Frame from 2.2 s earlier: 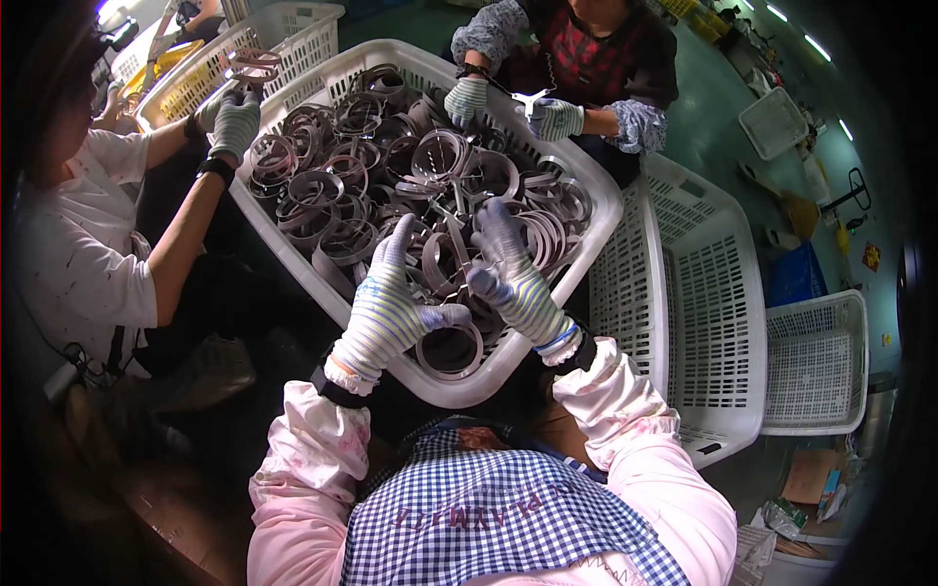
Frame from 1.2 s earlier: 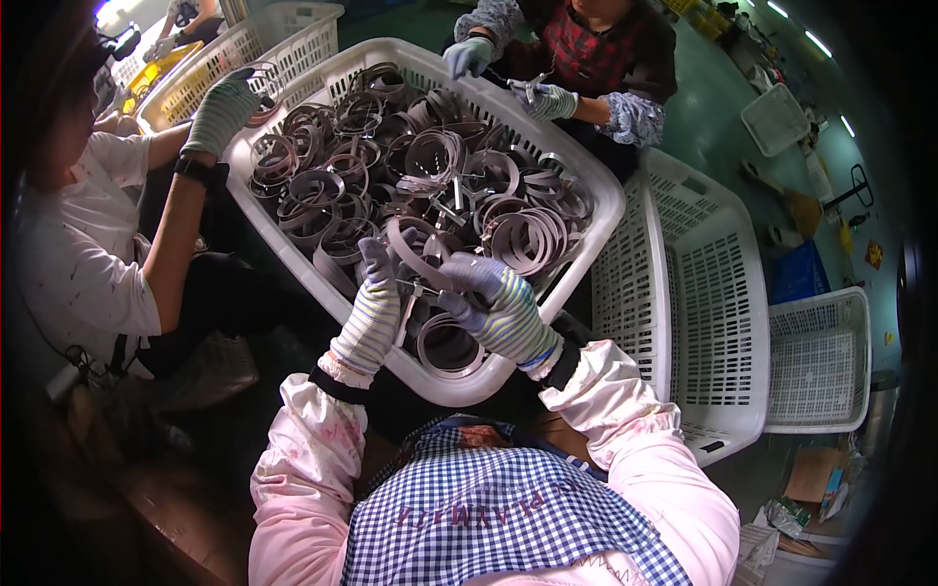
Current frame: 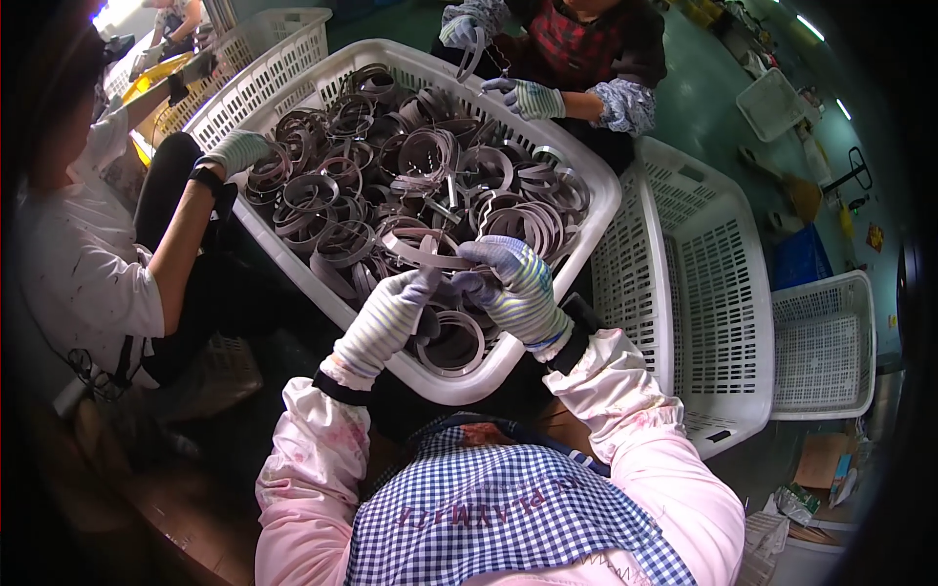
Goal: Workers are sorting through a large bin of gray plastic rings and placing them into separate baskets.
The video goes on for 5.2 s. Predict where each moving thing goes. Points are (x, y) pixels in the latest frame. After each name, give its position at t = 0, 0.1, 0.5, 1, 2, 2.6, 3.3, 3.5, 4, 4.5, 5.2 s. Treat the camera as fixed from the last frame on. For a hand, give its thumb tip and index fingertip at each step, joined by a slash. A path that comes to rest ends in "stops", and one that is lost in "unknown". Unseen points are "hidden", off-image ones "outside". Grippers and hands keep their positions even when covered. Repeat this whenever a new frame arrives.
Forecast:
metal wire ring holder: (429, 270) (426, 262) (422, 276) (387, 255) (426, 277) (435, 274) (435, 275) (431, 272) (440, 268) (443, 274) (452, 277)
gray plastic ring: (427, 249) (423, 248) (426, 251) (379, 236) (429, 270) (430, 267) (430, 263) (426, 258) (427, 262) (428, 263) (434, 271)
gray plastic ring: hidden hidden hidden hidden (482, 242) (483, 243) (463, 246) (453, 237) (459, 243) (460, 244) (465, 252)
gray plastic ring: hidden hidden hidden hidden (502, 237) (500, 236) (477, 238) (476, 229) (495, 220) (485, 228) (485, 234)
left hand: (433, 269)/(448, 293) (433, 267)/(447, 284) (400, 255)/(425, 309) (376, 247)/(408, 279) (423, 292)/(423, 278) (416, 289)/(419, 272) (426, 285)/(415, 269) (421, 282)/(413, 266) (425, 288)/(419, 268) (426, 290)/(419, 267) (425, 291)/(423, 279)
right hand: (459, 283)/(468, 253) (453, 292)/(458, 244) (456, 301)/(455, 238) (451, 317)/(468, 297) (506, 224)/(510, 221) (507, 233)/(500, 230) (465, 281)/(490, 263) (469, 272)/(484, 252) (515, 230)/(507, 230) (499, 249)/(489, 259) (504, 257)/(491, 272)

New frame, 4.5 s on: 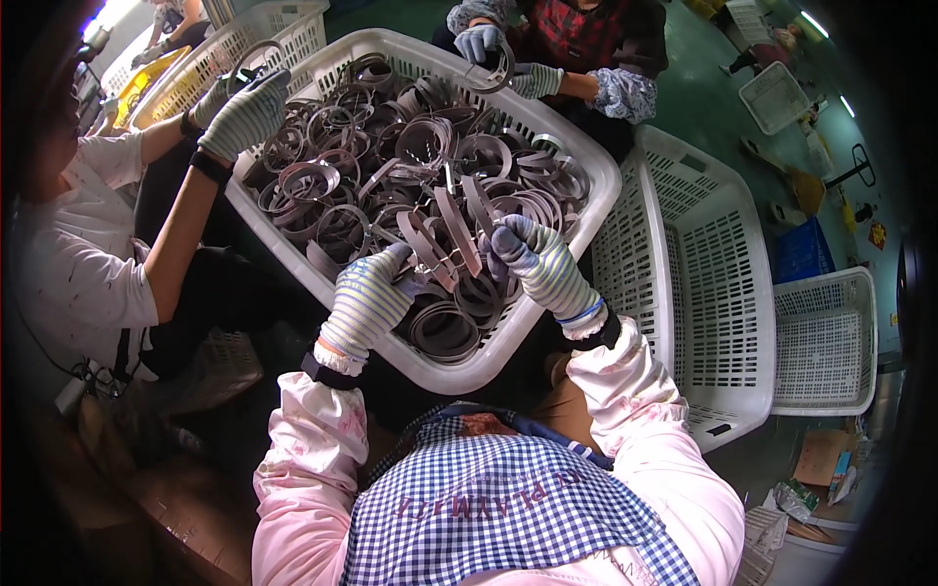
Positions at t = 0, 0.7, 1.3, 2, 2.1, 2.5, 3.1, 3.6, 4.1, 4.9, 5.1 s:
metal wire ring holder: (440, 261) (449, 264) (447, 259) (451, 267) (451, 262) (437, 261) (428, 252) (427, 245) (423, 236) (445, 254) (446, 246)
gray plastic ring: (425, 251) (431, 258) (434, 258) (443, 267) (441, 264) (426, 273) (425, 257) (421, 250) (418, 239) (436, 260) (432, 256)
gray plastic ring: (457, 231) (462, 240) (461, 237) (470, 253) (468, 248) (449, 244) (436, 223) (430, 216) (429, 207) (453, 232) (448, 227)
gray plastic ring: (481, 214) (481, 221) (485, 220) (490, 239) (490, 237) (468, 220) (442, 197) (438, 191) (436, 185) (468, 204) (464, 198)
left hand: (423, 278)/(415, 255) (422, 279)/(420, 266) (431, 279)/(426, 260) (437, 291)/(437, 277) (441, 285)/(439, 271) (425, 280)/(437, 273) (400, 270)/(441, 280) (398, 256)/(435, 281) (403, 243)/(438, 278) (424, 265)/(442, 296) (415, 258)/(439, 290)
right hand: (496, 235)/(486, 245) (500, 243)/(488, 259) (499, 243)/(490, 236) (507, 254)/(494, 257) (511, 236)/(497, 242) (505, 234)/(489, 212) (482, 234)/(481, 213) (473, 245)/(482, 227) (474, 240)/(484, 217) (517, 227)/(506, 216) (536, 205)/(525, 197)

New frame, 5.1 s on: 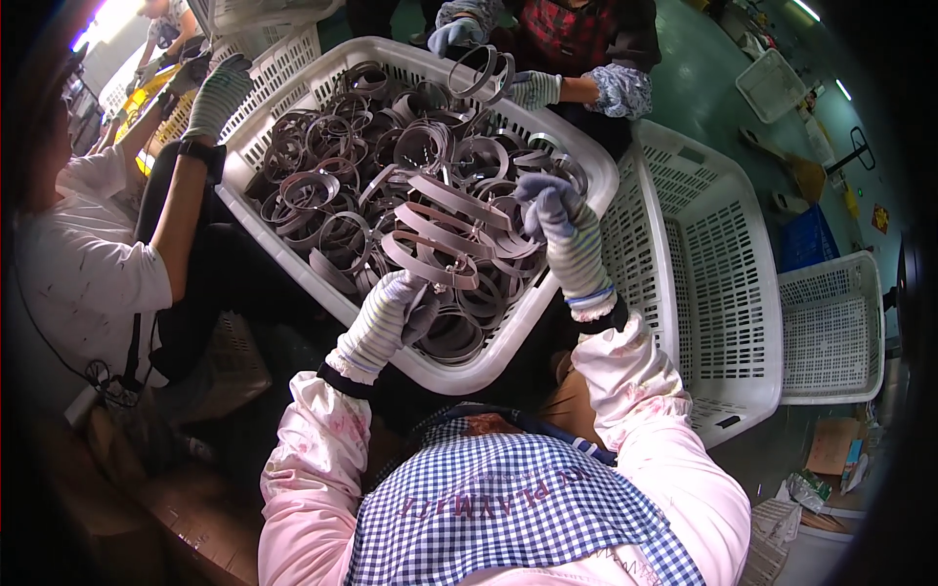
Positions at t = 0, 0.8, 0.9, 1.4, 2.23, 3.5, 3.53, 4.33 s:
metal wire ring holder: (443, 249) (551, 182) (618, 179) (704, 319) hidden hidden hidden hidden
gray plastic ring: (429, 259) (530, 190) (607, 176) (694, 326) hidden hidden hidden hidden
gray plastic ring: (444, 230) (558, 176) (631, 172) (700, 317) hidden hidden hidden hidden
gray plastic ring: (459, 201) (585, 166) (654, 169) (708, 311) hidden hidden hidden hidden
metal wire ring holder: hidden hidden hidden hidden hidden (482, 252) (475, 254) (460, 231)
gray plastic ring: hidden hidden hidden hidden hidden (447, 253) (449, 259) (492, 269)
left hand: (413, 262)/(439, 293) (451, 275)/(472, 288) (478, 315)/(484, 307) (494, 369)/(488, 326) (503, 373)/(487, 330) (408, 270)/(374, 239) (409, 270)/(373, 235) (446, 280)/(386, 207)
right hand: (530, 205)/(519, 197) (624, 189)/(616, 185) (686, 200)/(682, 195) (714, 320)/(716, 324) (648, 226)/(644, 221) (486, 211)/(467, 194) (489, 208)/(473, 189) (506, 188)/(501, 174)

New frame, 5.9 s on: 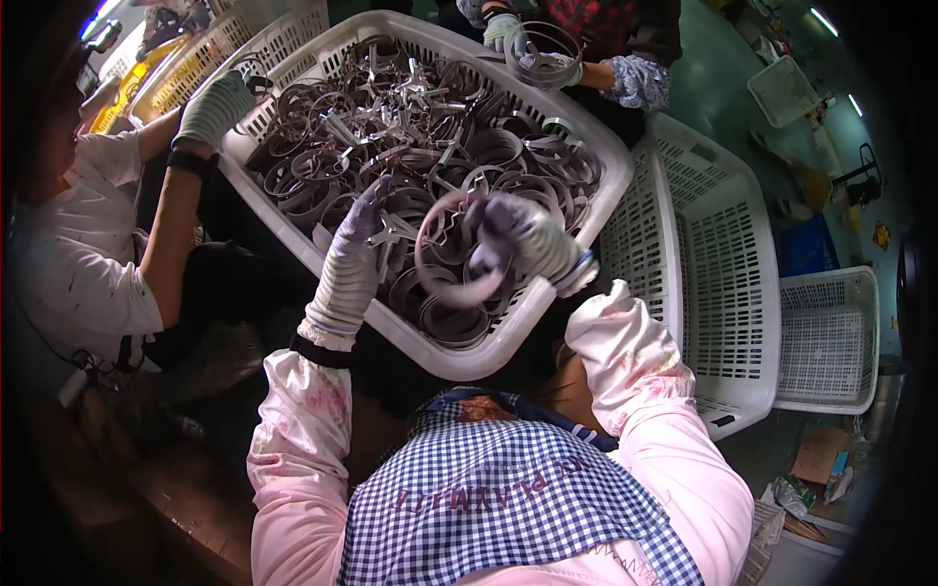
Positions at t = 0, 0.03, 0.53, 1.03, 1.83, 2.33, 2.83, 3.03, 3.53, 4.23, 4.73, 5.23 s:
metal wire ring holder: (399, 231) (403, 232) (424, 230) (421, 230) (425, 246) (415, 240) (414, 251) (413, 239) (419, 242) (411, 257) (407, 253) (396, 234)
gray plastic ring: (462, 249) (479, 225) (533, 219) hidden hidden hidden hidden hidden hidden hidden hidden hidden
gray plastic ring: hidden hidden hidden hidden (434, 218) (424, 214) (415, 221) (417, 212) (428, 214) (418, 234) (405, 247) (402, 222)
left hand: (357, 201)/(393, 184) (359, 200)/(393, 185) (399, 213)/(402, 190) (406, 224)/(393, 192) (456, 262)/(410, 193) (371, 215)/(392, 179) (350, 208)/(399, 190) (364, 200)/(381, 173) (415, 246)/(383, 188) (382, 239)/(420, 211) (393, 229)/(431, 225) (356, 220)/(381, 193)
right hand: (492, 215)/(466, 208) (509, 197)/(483, 192) (542, 179)/(549, 181) (500, 242)/(513, 229) (443, 242)/(457, 218) (436, 282)/(450, 195) (439, 281)/(427, 220) (440, 250)/(461, 179) (418, 267)/(442, 195) (454, 269)/(448, 197) (446, 269)/(438, 229) (466, 278)/(471, 263)

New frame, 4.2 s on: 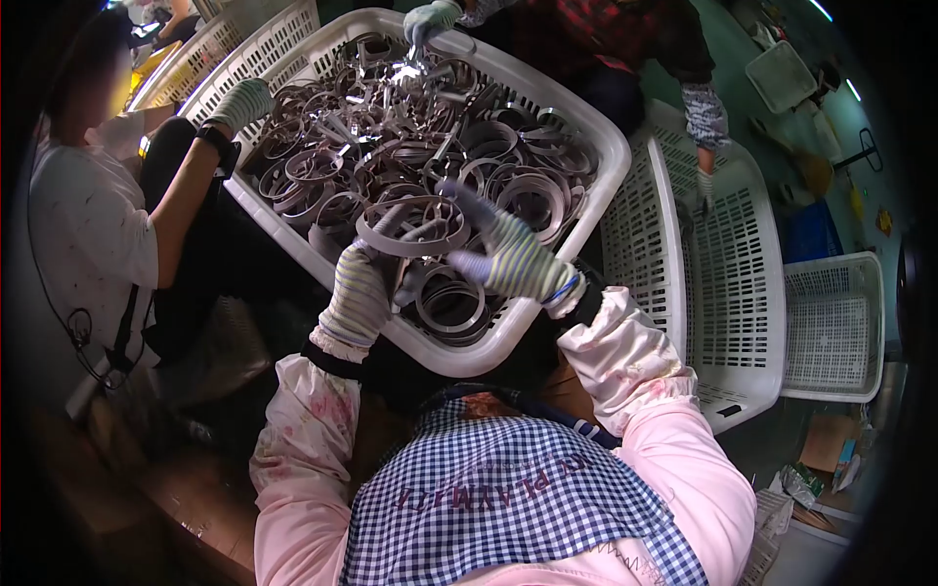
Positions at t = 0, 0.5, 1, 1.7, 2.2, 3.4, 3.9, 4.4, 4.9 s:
metal wire ring holder: (407, 249) (404, 245) (391, 227) (430, 244) (442, 244) (437, 240) (428, 240) (389, 224) (383, 228)
gray plastic ring: (413, 226) (401, 239) (397, 215) (406, 236) (417, 239) (409, 228) (408, 232) (397, 221) (393, 220)
gray plastic ring: hidden hidden hidden (502, 205) (478, 199) (461, 196) (440, 211) (402, 185) (394, 186)
left hand: (377, 231)/(415, 202) (388, 221)/(427, 217) (351, 214)/(376, 187) (441, 247)/(413, 190) (452, 268)/(424, 195) (437, 238)/(414, 187) (435, 240)/(414, 197) (362, 197)/(378, 188) (349, 193)/(383, 208)
right hand: (451, 260)/(442, 187) (443, 260)/(432, 219) (465, 271)/(471, 256) (521, 158)/(518, 155) (492, 185)/(486, 176) (442, 286)/(447, 161) (437, 291)/(424, 192) (497, 209)/(498, 203) (459, 280)/(466, 264)

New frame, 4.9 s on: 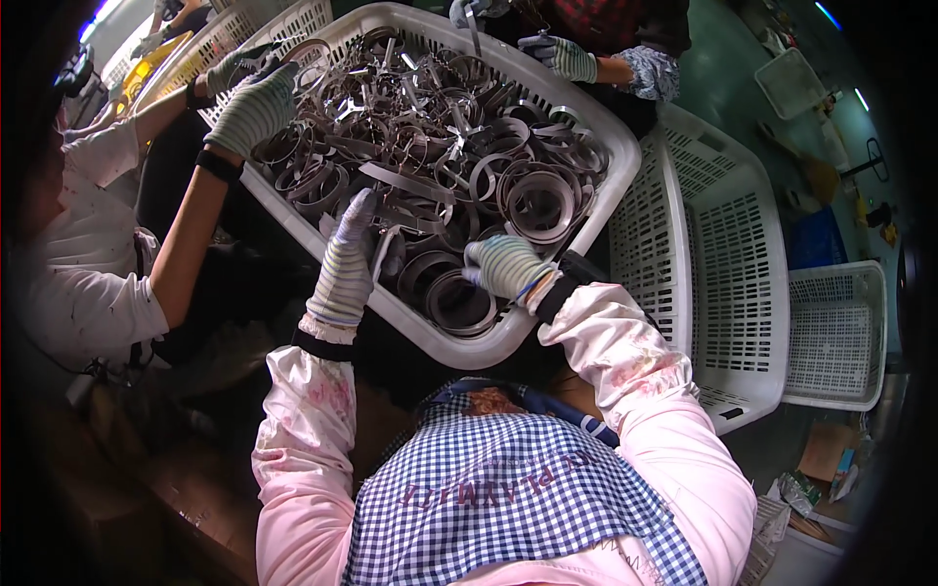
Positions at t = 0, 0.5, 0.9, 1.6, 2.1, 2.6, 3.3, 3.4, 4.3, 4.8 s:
metal wire ring holder: (396, 226) (402, 226) (413, 230) (434, 228) (422, 224) (413, 226) (445, 241) (446, 241) (446, 229) (448, 211)
gray plastic ring: (406, 218) (412, 219) (422, 227) (413, 228) (410, 227) (406, 229) (425, 243) (427, 242) (426, 233) (423, 221)
gray plastic ring: (407, 183) (414, 183) (427, 193) (440, 204) (438, 196) (429, 196) (456, 220) (459, 219) (449, 205) (445, 200)
gray plastic ring: hidden (532, 210) (521, 160) (498, 173) (529, 171) (524, 194) (509, 187) (500, 188) (476, 189) (469, 192)
left hand: (362, 190)/(395, 205) (368, 193)/(386, 181) (379, 194)/(403, 185) (445, 248)/(411, 180) (431, 233)/(395, 169) (420, 229)/(387, 175) (459, 264)/(428, 193) (463, 266)/(429, 196) (460, 253)/(425, 189) (438, 241)/(410, 185)
right hand: (468, 277)/(476, 261) (552, 191)/(559, 180) (558, 155)/(560, 143) (539, 157)/(543, 148) (556, 146)/(557, 139) (535, 183)/(545, 177) (541, 165)/(543, 158) (530, 167)/(534, 157) (479, 213)/(488, 178) (503, 197)/(493, 197)

